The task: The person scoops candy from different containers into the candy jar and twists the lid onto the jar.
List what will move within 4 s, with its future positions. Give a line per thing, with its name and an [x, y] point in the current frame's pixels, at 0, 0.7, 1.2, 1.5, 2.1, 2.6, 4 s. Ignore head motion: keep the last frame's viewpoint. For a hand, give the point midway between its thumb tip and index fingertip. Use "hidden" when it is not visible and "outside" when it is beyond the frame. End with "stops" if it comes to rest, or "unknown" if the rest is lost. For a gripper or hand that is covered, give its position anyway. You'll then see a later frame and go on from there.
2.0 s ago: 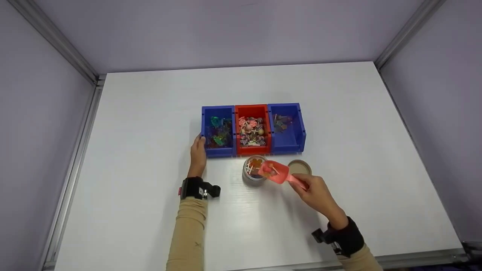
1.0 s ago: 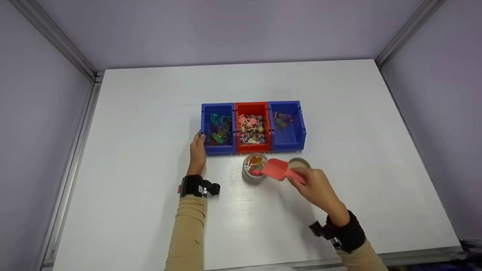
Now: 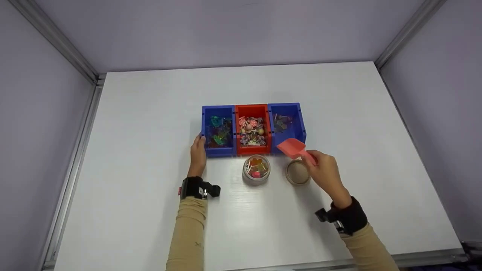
pink plastic scoop: [295, 150] [292, 140] [291, 138] [290, 137] [288, 132] [290, 132] [287, 125]
right hand: [303, 154] [297, 144] [295, 144] [294, 142] [290, 141] [290, 138] [286, 136]

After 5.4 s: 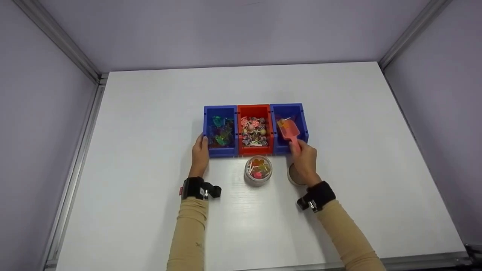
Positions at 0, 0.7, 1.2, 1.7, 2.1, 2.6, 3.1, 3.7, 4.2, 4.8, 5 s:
pink plastic scoop: [291, 132] [294, 137] [297, 142] [292, 158] [284, 170] [281, 172] [280, 170] [283, 169] [286, 170] [294, 156] [297, 149]
right hand: [291, 141] [298, 147] [303, 151] [301, 165] [293, 176] [292, 177] [289, 174] [292, 172] [296, 171] [305, 161] [307, 154]

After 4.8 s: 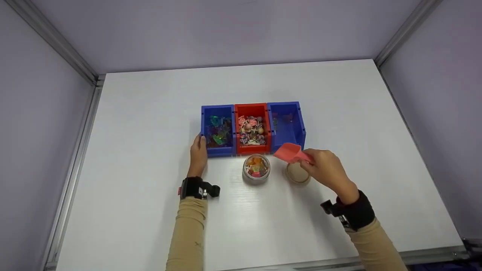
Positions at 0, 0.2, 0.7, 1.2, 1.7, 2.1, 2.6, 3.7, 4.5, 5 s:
pink plastic scoop: [291, 154] [294, 147] [295, 137] [291, 136] [287, 129] [288, 126] stops
right hand: [302, 158] [304, 152] [300, 144] [295, 141] [288, 129] [291, 133] [289, 129] [289, 134] [291, 127] [289, 132]

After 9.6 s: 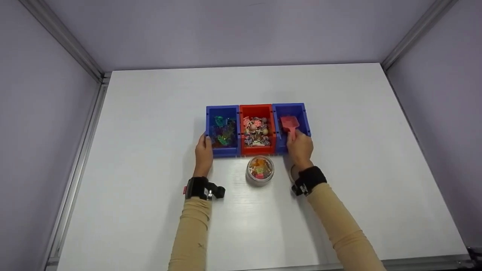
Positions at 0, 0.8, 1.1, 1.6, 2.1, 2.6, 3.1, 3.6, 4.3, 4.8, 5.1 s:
pink plastic scoop: [290, 125] [289, 124] [290, 122] [293, 123] [294, 127] [295, 131] [293, 140] [285, 160] [281, 171] stops
right hand: [291, 136] [291, 133] [293, 132] [297, 134] [298, 138] [299, 141] [301, 149] [297, 165] [293, 174] stops

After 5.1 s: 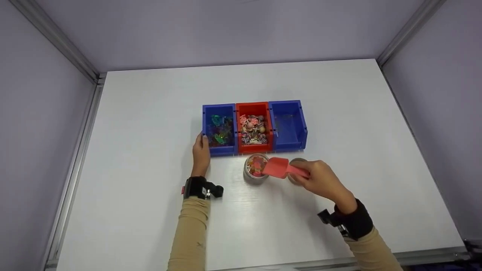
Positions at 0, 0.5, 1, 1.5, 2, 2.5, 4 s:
pink plastic scoop: [280, 169] [289, 164] [298, 145] [294, 138] [288, 136] [287, 133] [284, 124]
right hand: [289, 171] [300, 166] [306, 148] [299, 142] [295, 139] [293, 139] [286, 133]

